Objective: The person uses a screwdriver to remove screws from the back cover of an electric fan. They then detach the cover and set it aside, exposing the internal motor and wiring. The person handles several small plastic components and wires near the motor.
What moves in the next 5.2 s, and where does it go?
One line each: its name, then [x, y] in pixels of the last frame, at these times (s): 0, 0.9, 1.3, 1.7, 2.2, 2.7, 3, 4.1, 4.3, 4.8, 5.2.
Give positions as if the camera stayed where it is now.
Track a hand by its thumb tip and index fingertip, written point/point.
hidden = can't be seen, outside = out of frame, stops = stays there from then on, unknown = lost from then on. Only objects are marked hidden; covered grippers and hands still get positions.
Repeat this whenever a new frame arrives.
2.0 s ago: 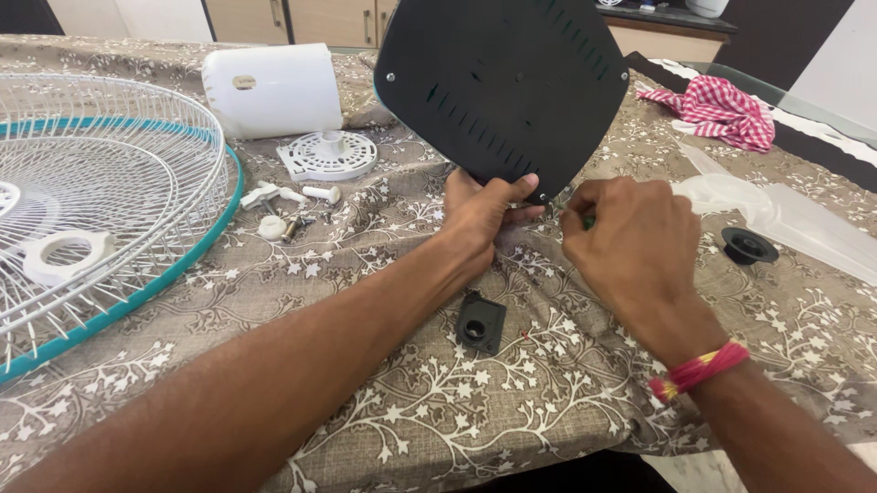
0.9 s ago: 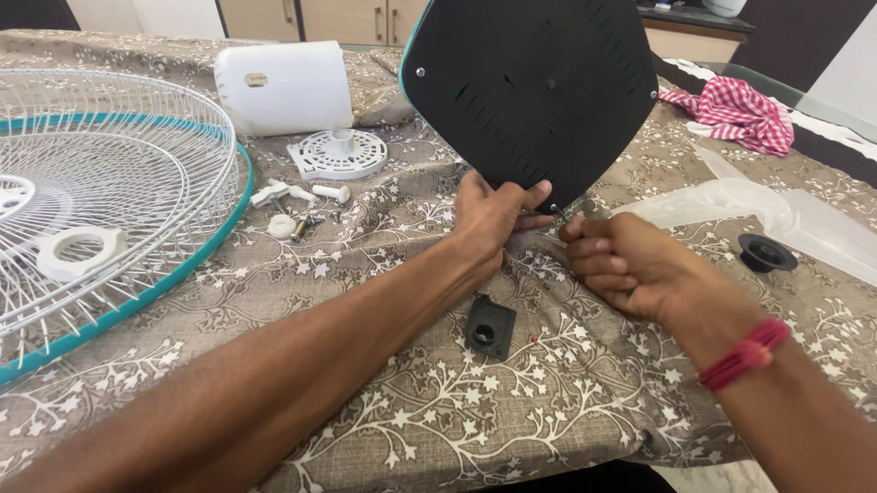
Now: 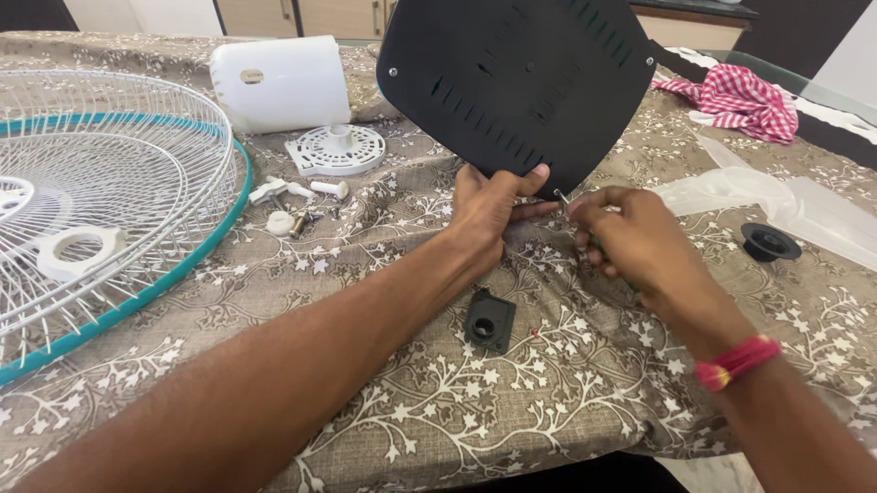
teal fan base with black bottom cover: [515, 85] [516, 80] [523, 81] [515, 80] [505, 80] [560, 79] [606, 86] [725, 96] [721, 96] stops
green-handled screwdriver: [578, 222] [601, 217] [590, 218] [598, 233] [631, 192] [615, 151] [654, 126] [766, 118] [782, 117] [612, 135] [523, 193]
left hand: [544, 169]/[518, 162] [545, 171]/[525, 160] [546, 173]/[526, 160] [543, 167]/[526, 161] [540, 165]/[523, 151] [547, 152]/[557, 163] [579, 171]/[599, 162] [528, 163]/[540, 164] [522, 168]/[536, 167] [517, 168]/[531, 167] [493, 171]/[497, 170]
right hand: [586, 214]/[572, 216] [588, 214]/[595, 203] [593, 215]/[580, 218] [590, 212]/[564, 222] [611, 158]/[604, 169] [548, 181]/[627, 106] [566, 181]/[661, 100] [727, 123]/[768, 70] [728, 133]/[780, 85] [581, 143]/[578, 139] [510, 219]/[504, 181]

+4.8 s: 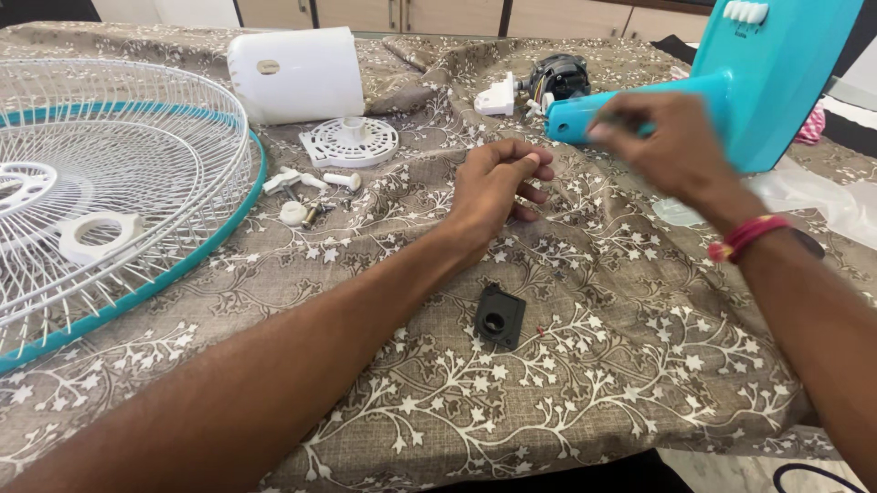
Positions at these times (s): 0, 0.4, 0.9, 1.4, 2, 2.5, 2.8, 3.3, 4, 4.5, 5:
teal fan base with black bottom cover: [756, 85] [756, 85] [756, 85] [756, 85] [756, 85] [756, 85] [756, 85] [756, 85] [756, 85] [742, 76] [729, 75]
green-handled screwdriver: [633, 127] [537, 186] [467, 211] [464, 220] [493, 230] [490, 214] stops
fan motor with wires: [558, 79] [558, 79] [558, 79] [558, 79] [558, 79] [548, 75] [548, 73] [549, 78] [545, 75] [521, 74] [496, 108]
white plastic neck bracket: [496, 97] [496, 97] [496, 97] [496, 97] [496, 97] [496, 97] [496, 97] [496, 97] [496, 97] [451, 114] [410, 147]
left hand: [533, 160]/[547, 160] [508, 164]/[512, 163] [398, 210]/[407, 206] [390, 207]/[388, 212] [470, 256]/[466, 229] [501, 268]/[495, 222] [500, 266]/[489, 225] [498, 265]/[489, 227] [501, 264]/[491, 227] [495, 267]/[487, 227] [462, 209]/[451, 178]
right hand: [601, 135]/[597, 131] [524, 213]/[519, 175] [565, 178]/[557, 169] [626, 173]/[614, 147] [566, 129]/[563, 126] [537, 92]/[587, 94] [538, 99]/[581, 93] [542, 109]/[578, 96] [546, 85]/[580, 85] [530, 92]/[570, 77] [515, 140]/[544, 100]

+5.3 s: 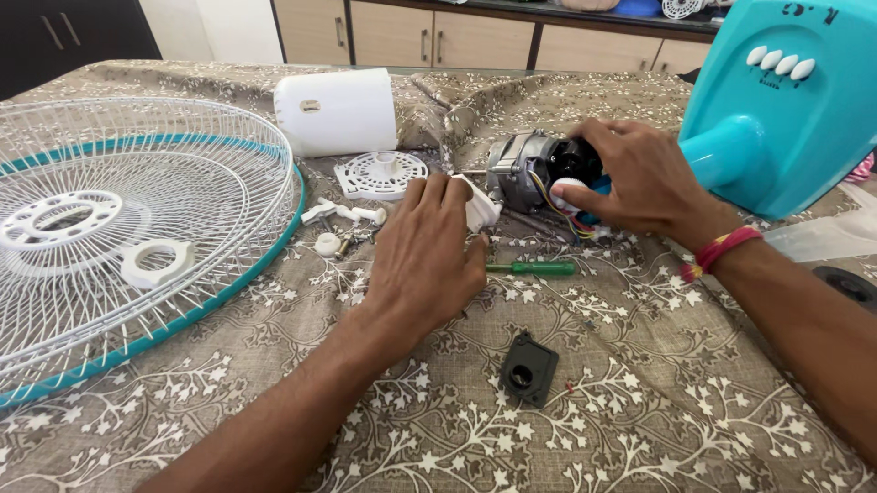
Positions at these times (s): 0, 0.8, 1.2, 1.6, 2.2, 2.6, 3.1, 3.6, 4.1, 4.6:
teal fan base with black bottom cover: [770, 120] [777, 127] [788, 126] [790, 141] [781, 139] stops
white plastic neck bracket: [477, 205] [459, 202] [468, 207] [485, 219] [483, 217] [480, 218] [482, 211] [512, 205] [524, 227] [525, 226]
left hand: [474, 246]/[458, 208] [435, 212]/[423, 185] [433, 219]/[426, 194] [460, 237]/[442, 222] [471, 227]/[445, 206] [485, 261]/[446, 193] [478, 249]/[456, 168] [520, 260]/[511, 150] [505, 255]/[490, 191] [495, 257]/[482, 200]
right hand: [554, 187]/[578, 139] [588, 139]/[562, 136] [626, 231]/[606, 181] [628, 188]/[645, 146] [631, 190]/[618, 178] [586, 186]/[564, 188] [568, 215]/[540, 210] [554, 229]/[544, 214] [573, 223]/[563, 209] [578, 233]/[559, 219]

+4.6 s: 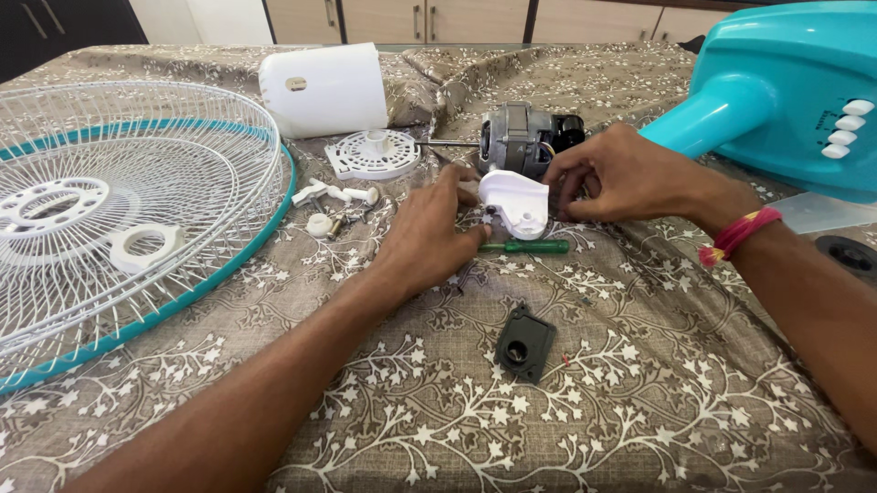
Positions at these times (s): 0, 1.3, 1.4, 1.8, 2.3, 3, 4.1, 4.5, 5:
left hand: [486, 234]/[472, 176] [499, 239]/[493, 167] [499, 239]/[493, 167] [499, 238]/[493, 168] [499, 237]/[491, 168] [492, 222]/[482, 178] [504, 240]/[498, 169] [505, 239]/[497, 171] [510, 231]/[494, 174]
right hand: [570, 208]/[550, 194] [568, 203]/[561, 184] [566, 190]/[566, 169] [577, 175]/[572, 152] [574, 194]/[581, 164] [632, 151]/[591, 164] [576, 170]/[586, 163] [581, 148]/[592, 146] [595, 193]/[579, 185]

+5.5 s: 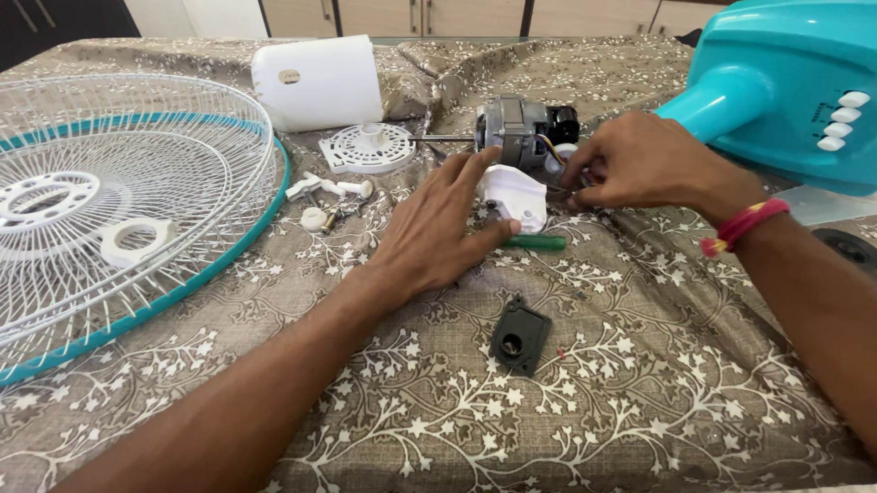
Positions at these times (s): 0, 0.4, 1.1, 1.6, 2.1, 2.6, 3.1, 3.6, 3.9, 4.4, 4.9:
white plastic neck bracket: [517, 197] [521, 198] [507, 191] [504, 186] [499, 186] [491, 193] [482, 201] stops
left hand: [515, 231]/[487, 151] [545, 241]/[497, 151] [508, 222]/[483, 169] [503, 215]/[490, 166] [501, 200]/[497, 183] [503, 204]/[479, 192] [450, 176]/[440, 163] [326, 218]/[345, 207] [322, 206]/[331, 206] [321, 193]/[334, 182] [422, 225]/[438, 209]
right hand: [581, 200]/[570, 185] [577, 177]/[593, 155] [586, 121]/[581, 111] [578, 117]/[573, 100] [622, 117]/[597, 94] [560, 215]/[546, 199] [545, 216]/[536, 198] [544, 209]/[553, 194] [551, 202]/[554, 186] [550, 201]/[551, 184] [528, 228]/[524, 214]

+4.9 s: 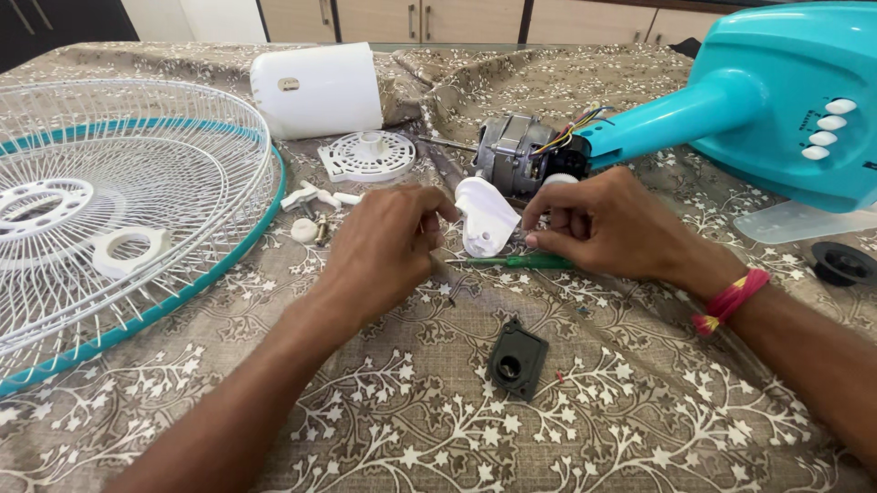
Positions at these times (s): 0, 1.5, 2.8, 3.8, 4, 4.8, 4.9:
white plastic pin: [348, 199] [498, 211] hidden hidden hidden hidden hidden
left hand: [424, 238]/[442, 222] [537, 216]/[530, 209] [524, 214]/[527, 212] [433, 178]/[442, 187] [344, 217]/[353, 223] [340, 210]/[347, 205] [355, 199]/[357, 196]
right hand: [534, 243]/[530, 229] [551, 231]/[551, 209] [579, 229]/[575, 212] [545, 251]/[537, 237] [524, 266]/[516, 256] [382, 229]/[388, 217] [382, 232]/[389, 214]

